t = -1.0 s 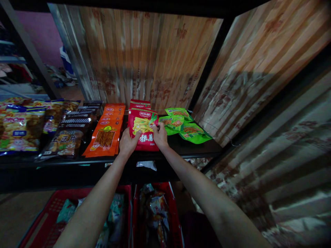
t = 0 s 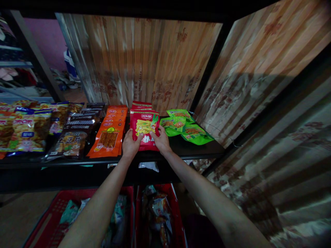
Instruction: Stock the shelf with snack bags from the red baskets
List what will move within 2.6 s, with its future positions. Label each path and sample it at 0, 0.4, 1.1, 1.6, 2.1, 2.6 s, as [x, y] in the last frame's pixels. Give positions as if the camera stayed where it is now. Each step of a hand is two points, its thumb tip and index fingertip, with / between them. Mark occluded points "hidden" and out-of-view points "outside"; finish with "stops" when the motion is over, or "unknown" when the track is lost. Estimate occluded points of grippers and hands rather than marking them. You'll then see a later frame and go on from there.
left hand: [141, 134]/[135, 130] [143, 134]/[137, 130] [137, 136]/[135, 135] [133, 135]/[134, 136] [135, 134]/[134, 129] [149, 141]/[145, 130]

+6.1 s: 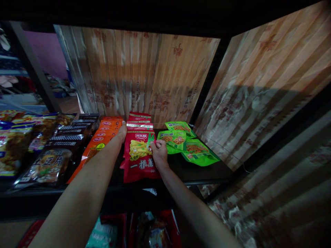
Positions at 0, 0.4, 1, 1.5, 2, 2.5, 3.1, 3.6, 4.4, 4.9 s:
red snack bag with yellow fries picture: [141, 156] [140, 153] [140, 153] [139, 149] stops
right hand: [151, 141]/[155, 142] [152, 141]/[156, 142] [152, 140]/[156, 142] [152, 138]/[155, 140] [149, 144]/[154, 138] [145, 148]/[150, 137] [144, 157]/[152, 141] [140, 168]/[144, 147] stops

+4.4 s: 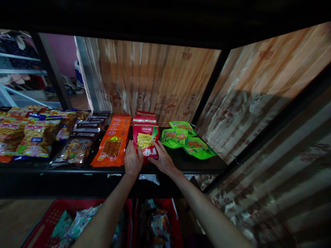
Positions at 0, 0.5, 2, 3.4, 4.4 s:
left hand: [139, 149]/[134, 141] [140, 170]/[138, 160] [139, 144]/[130, 138] [149, 149]/[141, 138] [145, 159]/[145, 148]

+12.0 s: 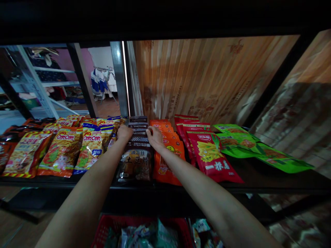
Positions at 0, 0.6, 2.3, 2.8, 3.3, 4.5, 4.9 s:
left hand: [129, 127]/[126, 127] [139, 170]/[138, 155] [92, 131]/[99, 138] [95, 128]/[100, 134] [96, 129]/[101, 134] [99, 130]/[102, 135] [100, 130]/[102, 135]
right hand: [147, 130]/[147, 127] [143, 141]/[139, 135] unknown

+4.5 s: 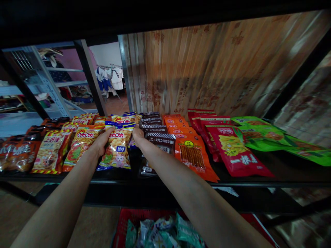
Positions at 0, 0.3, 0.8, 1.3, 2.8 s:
left hand: [117, 128]/[119, 133] [118, 128]/[119, 132] [118, 127]/[120, 132] [101, 132]/[99, 127] [91, 153]/[79, 143]

